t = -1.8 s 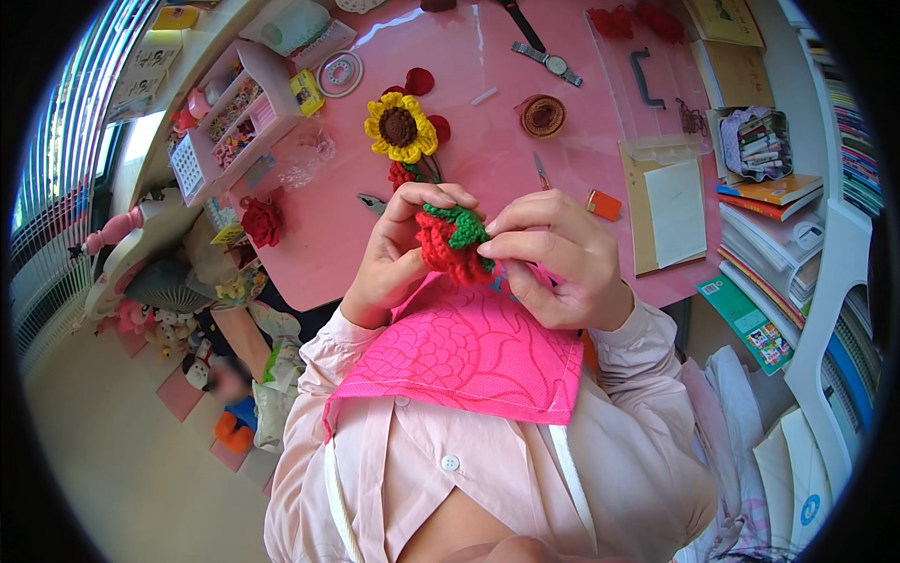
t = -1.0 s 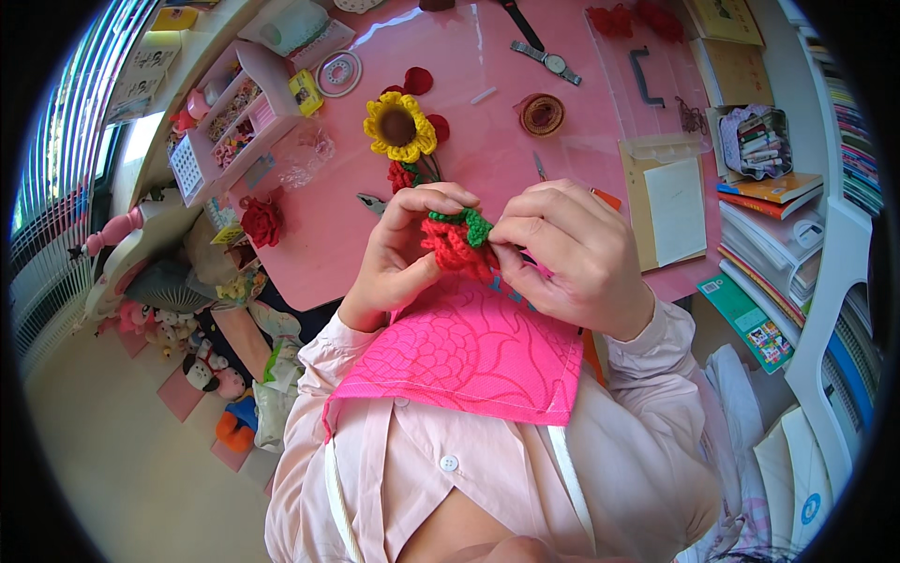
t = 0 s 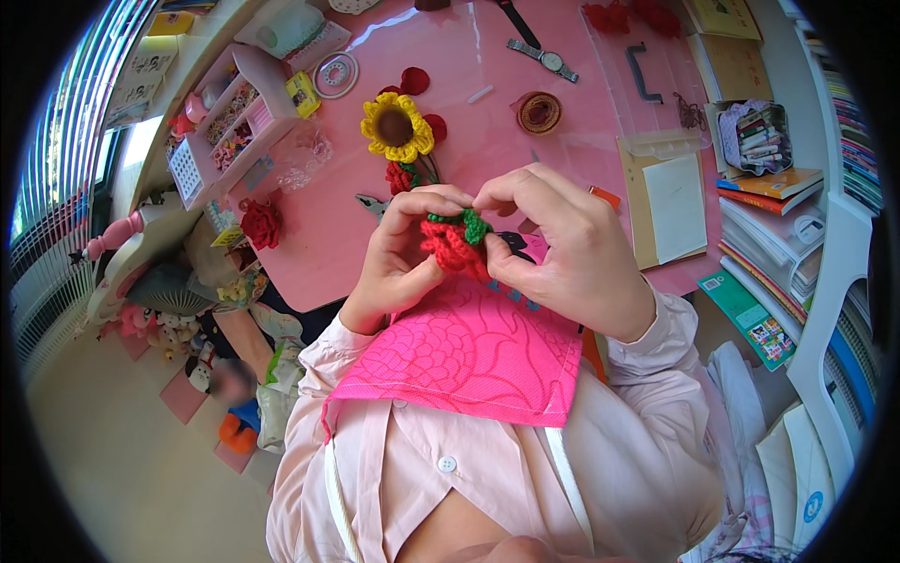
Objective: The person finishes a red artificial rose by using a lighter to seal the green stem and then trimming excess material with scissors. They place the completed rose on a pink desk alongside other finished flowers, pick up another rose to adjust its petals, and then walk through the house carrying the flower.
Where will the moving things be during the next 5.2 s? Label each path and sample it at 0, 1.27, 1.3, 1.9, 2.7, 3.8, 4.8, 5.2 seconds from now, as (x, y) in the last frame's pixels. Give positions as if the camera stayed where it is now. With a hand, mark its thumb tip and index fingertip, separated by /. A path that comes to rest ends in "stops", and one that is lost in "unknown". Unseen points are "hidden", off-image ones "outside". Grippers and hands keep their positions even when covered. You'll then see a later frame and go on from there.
small red crocheted rose with green base: (456, 242) (459, 222) (462, 222) (464, 213) (373, 239) (330, 256) stops
left hand: (454, 259)/(454, 212) (450, 247)/(444, 177) (450, 248)/(445, 176) (460, 242)/(443, 166) (368, 252)/(377, 201) (317, 382)/(308, 376) (328, 334)/(314, 332) (344, 261)/(328, 221)
right hand: (499, 233)/(498, 205) (478, 251)/(488, 159) (483, 243)/(489, 156) (485, 231)/(487, 168) (486, 257)/(481, 219) (320, 383)/(318, 356) (333, 334)/(331, 309) (386, 285)/(387, 274)

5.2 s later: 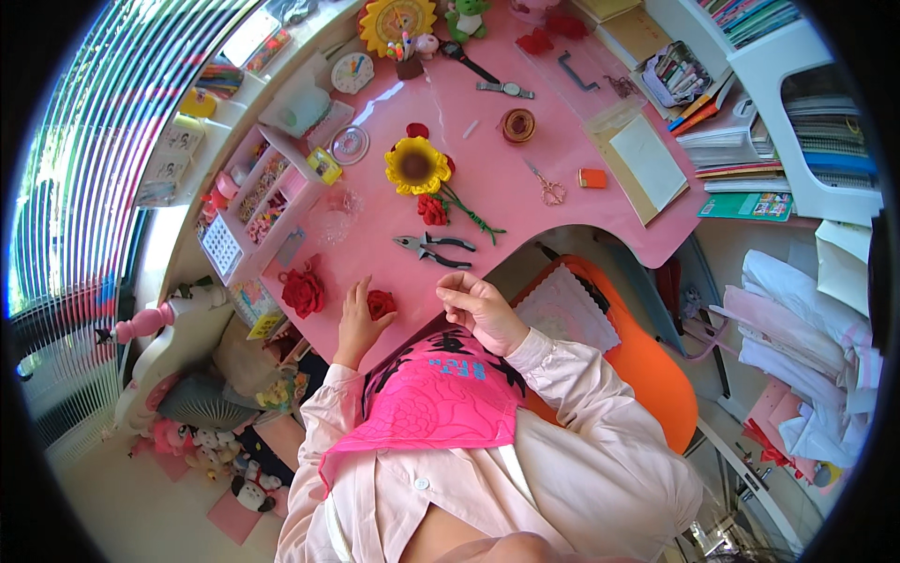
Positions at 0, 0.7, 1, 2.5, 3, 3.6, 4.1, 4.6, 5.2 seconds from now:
small red crocheted rose with green base: (378, 304) (400, 359) (401, 438) (541, 558) (489, 534) (459, 532) (460, 544) (483, 559) (489, 557)
left hand: (390, 315)/(367, 277) (389, 372)/(396, 343) (391, 443)/(407, 419) (518, 559)/(548, 535) (464, 547)/(470, 523) (456, 540)/(448, 545) (454, 546)/(451, 551) (441, 554)/(432, 546) (459, 553)/(463, 562)
right hand: (444, 293)/(442, 284) (384, 385)/(388, 340) (392, 450)/(401, 415) outside/(559, 546) (537, 540)/(503, 517) (510, 542)/(463, 518) (474, 556)/(466, 530) (504, 551)/(476, 548) (507, 552)/(482, 538)

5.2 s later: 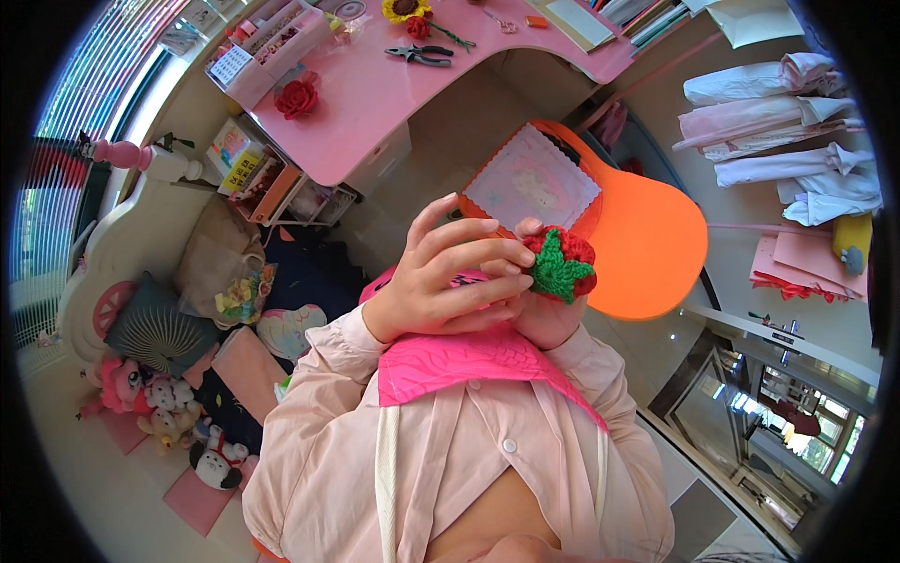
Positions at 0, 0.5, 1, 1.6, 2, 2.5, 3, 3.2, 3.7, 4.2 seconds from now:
small red crocheted rose with green base: (560, 265) (551, 261) (543, 269) (515, 250) (528, 241) (633, 344) (696, 401) (717, 386) (756, 409) (767, 422)
left hand: (507, 302)/(521, 282) (504, 295)/(520, 259) (496, 289)/(513, 249) (490, 261)/(500, 221) (507, 245)/(497, 225) (624, 337)/(634, 324) (689, 402)/(698, 397) (714, 382)/(722, 381) (757, 402)/(761, 404) (770, 415)/(773, 418)
right hand: (583, 247)/(536, 226) (568, 237)/(529, 223) (569, 244)/(520, 220) (555, 231)/(517, 206) (508, 257)/(533, 208) (607, 344)/(642, 327) (673, 419)/(692, 410) (694, 417)/(695, 418) (733, 432)/(733, 432) (763, 453)/(764, 453)

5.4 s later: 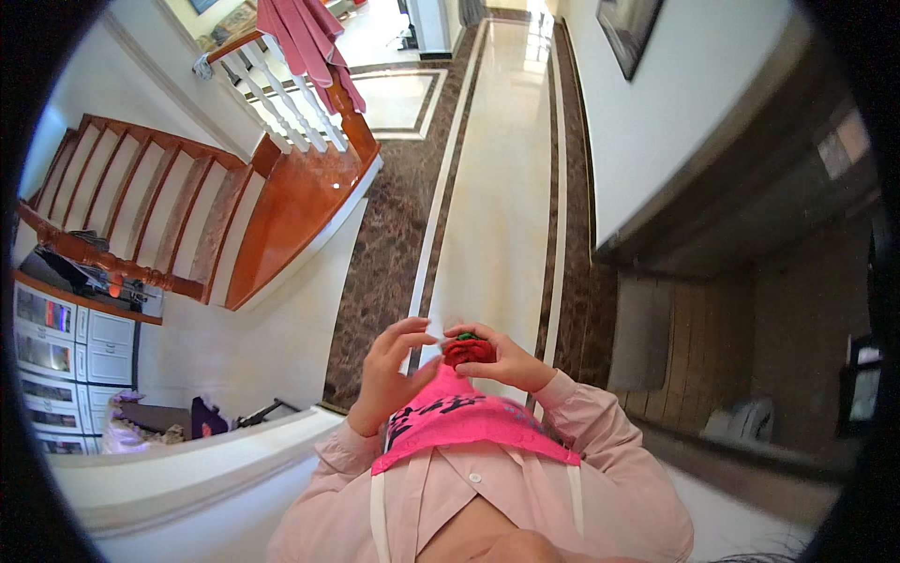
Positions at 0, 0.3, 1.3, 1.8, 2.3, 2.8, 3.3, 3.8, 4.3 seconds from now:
small red crocheted rose with green base: (470, 352) (528, 170) outside outside (260, 28) (233, 41) (191, 67) (176, 82) (144, 113)
left hand: (433, 356)/(430, 344) (405, 158)/(405, 149) (368, 6)/(367, 6) (291, 30)/(290, 31) (235, 58)/(234, 60) (207, 66)/(207, 67) (178, 92)/(178, 93) (158, 104)/(160, 105) (137, 131)/(138, 133)
right hand: (462, 368)/(450, 333) (526, 165)/(524, 161) outside outside (260, 29)/(257, 32) (230, 43)/(231, 44) (191, 68)/(190, 70) (174, 85)/(174, 84) (144, 113)/(142, 115)

